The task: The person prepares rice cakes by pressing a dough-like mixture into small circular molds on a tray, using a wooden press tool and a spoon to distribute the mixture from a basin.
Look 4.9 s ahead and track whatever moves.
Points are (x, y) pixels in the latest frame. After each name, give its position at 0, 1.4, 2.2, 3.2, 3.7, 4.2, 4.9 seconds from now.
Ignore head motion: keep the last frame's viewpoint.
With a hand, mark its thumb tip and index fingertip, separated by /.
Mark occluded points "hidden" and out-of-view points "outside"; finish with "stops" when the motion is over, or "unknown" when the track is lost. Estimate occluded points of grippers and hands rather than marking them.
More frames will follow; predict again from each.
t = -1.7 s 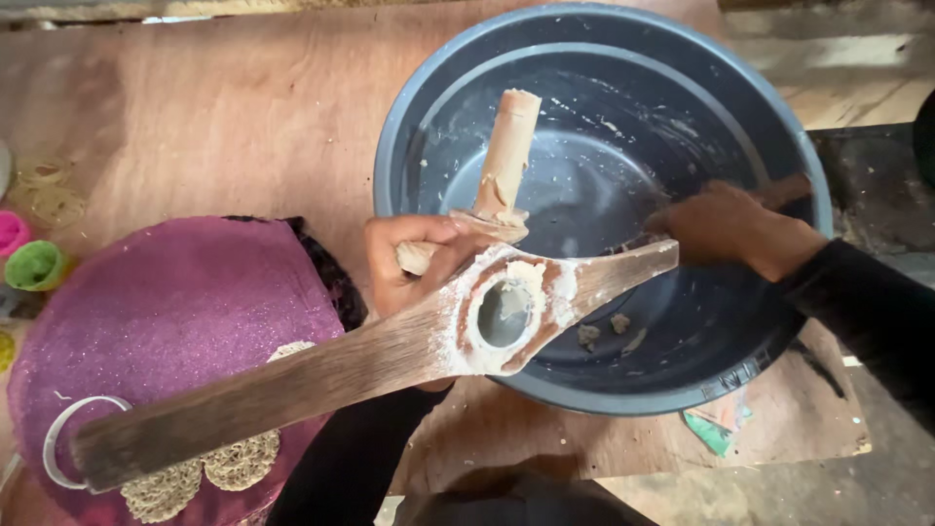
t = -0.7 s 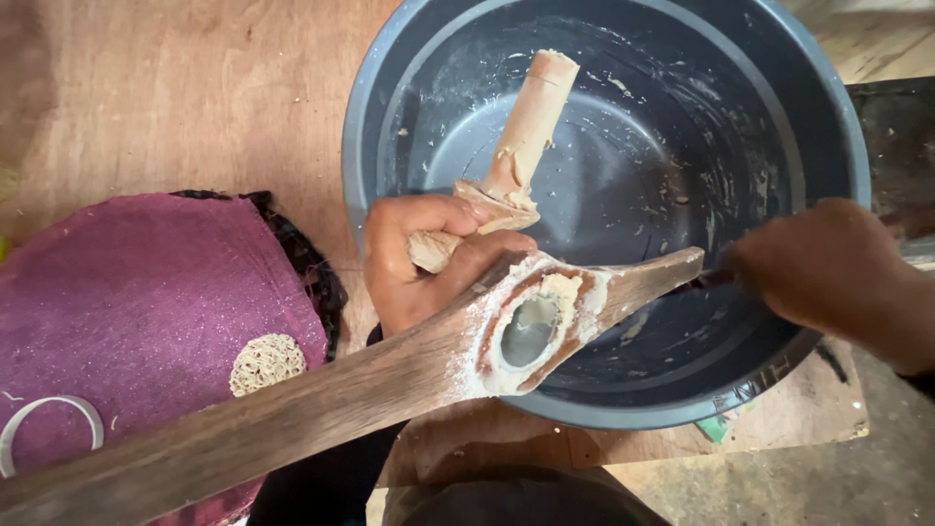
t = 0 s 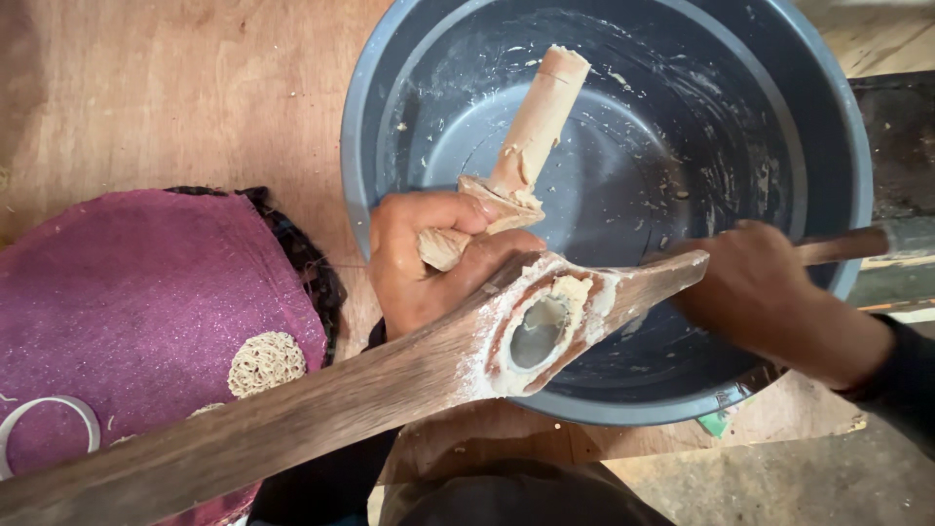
dark wooden press handle with metal barrel: (504, 336) (589, 169) (524, 175) (300, 200) (193, 292) (165, 265) (201, 167)
light wooden press plunger: (505, 190) (563, 88) (538, 65) (507, 124) (508, 257) (523, 276) (450, 127)
wooden-handled knife: (811, 251) (785, 255) (674, 265) (862, 177) (770, 188) (690, 271) (729, 208)
left hand: (553, 262)/(529, 234) (637, 215)/(640, 134) (617, 174)/(557, 111) (419, 196)/(340, 142) (385, 264)/(340, 248) (352, 272)/(321, 204) (221, 49)/(138, 67)
right hand: (677, 277)/(683, 277) (780, 286)/(761, 245) (686, 317)/(709, 272) (806, 294)/(786, 237) (749, 264)/(732, 220) (765, 286)/(748, 233) (776, 218)/(754, 189)

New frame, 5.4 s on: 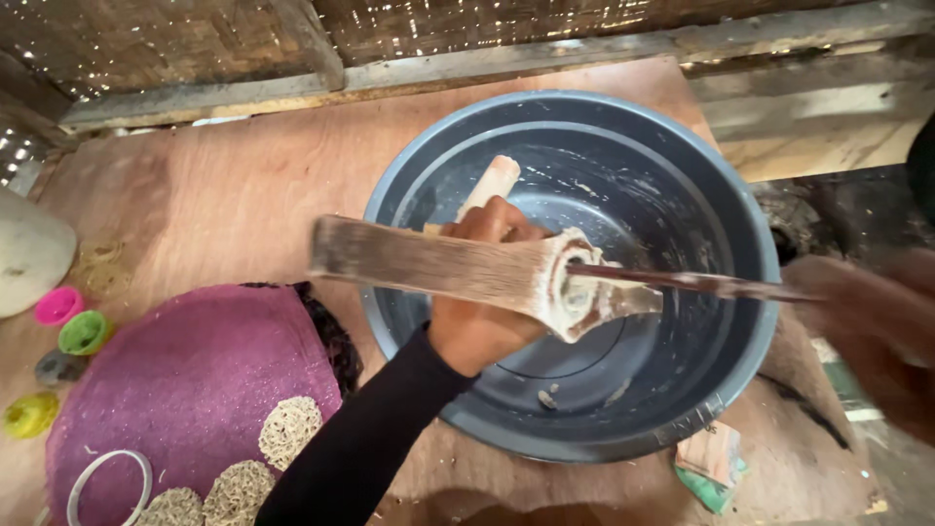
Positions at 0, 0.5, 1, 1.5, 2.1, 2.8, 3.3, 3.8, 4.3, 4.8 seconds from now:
dark wooden press handle with metal barrel: (533, 281) (501, 235) outside outside outside (195, 420) outside outside (29, 525) outside
light wooden press plunger: (482, 197) (496, 184) (367, 397) (355, 497) outside (240, 351) (44, 496) (62, 490) (56, 484) (53, 488)
wooden-handled knife: (723, 286) (756, 309) (640, 321) (635, 274) stops
left hand: (591, 295)/(533, 251) (583, 264)/(523, 210) (46, 457)/outside outside outside outside outside outside outside outside
right hand: (781, 336)/(761, 283) (741, 350)/(727, 311) (646, 311)/(639, 301) (428, 450)/(408, 426) outside/(68, 482) (283, 402)/(311, 412) (193, 436)/(246, 462) (180, 444)/(259, 466) (186, 453)/(278, 430) (165, 465)/(245, 453)

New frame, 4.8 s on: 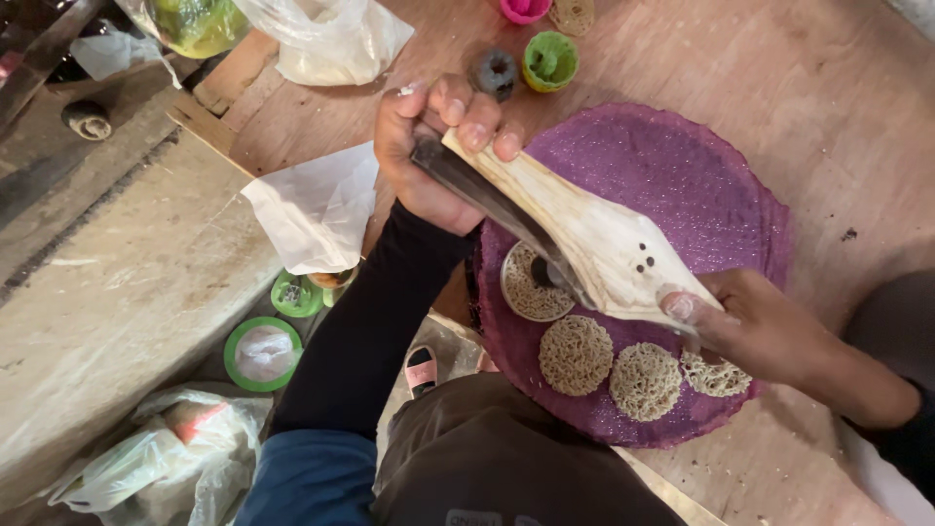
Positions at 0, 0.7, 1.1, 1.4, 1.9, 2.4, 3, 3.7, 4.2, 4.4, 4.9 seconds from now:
dark wooden press handle with metal barrel: (548, 256) (562, 220) (291, 201) (305, 214) (330, 203) (545, 319) outside outside outside outside outside
light wooden press plunger: (614, 251) (647, 234) (419, 177) (413, 189) (429, 186) (621, 396) outside outside outside (929, 390) (932, 359)
white plastic ring mold: (538, 281) (538, 281) (528, 275) (530, 275) (615, 286) (612, 273) stops
large blue-gray plastic basin: (894, 351) (894, 351) (894, 351) (894, 351) (894, 351) (894, 351) (894, 351) outside outside outside outside
left hand: (414, 96)/(439, 119) (610, 284)/(616, 222) (478, 232)/(442, 186) (471, 250)/(434, 201) (503, 246)/(468, 182) (637, 409)/(687, 349) outside outside (919, 42)/(918, 33) (896, 57)/(891, 45) outside
right hand: (666, 302)/(691, 336) (738, 302)/(664, 319) (522, 326)/(549, 236) (521, 321)/(550, 230) (616, 328)/(669, 232) (672, 518)/(659, 419) outside outside outside outside outside

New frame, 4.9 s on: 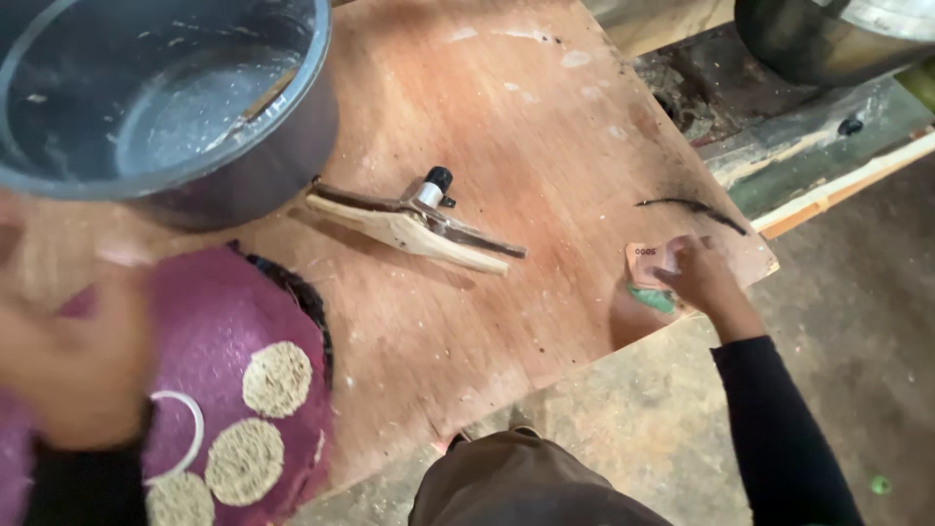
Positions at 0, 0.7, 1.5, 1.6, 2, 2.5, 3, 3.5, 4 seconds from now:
folded banknotes: (653, 275) (616, 262) outside outside outside hidden hidden hidden hidden
left hand: (157, 307)/(102, 288) outside/(418, 523) outside outside outside outside outside outside outside
right hand: (652, 270)/(669, 248) (616, 265)/(620, 252) outside outside outside outside outside outside outside

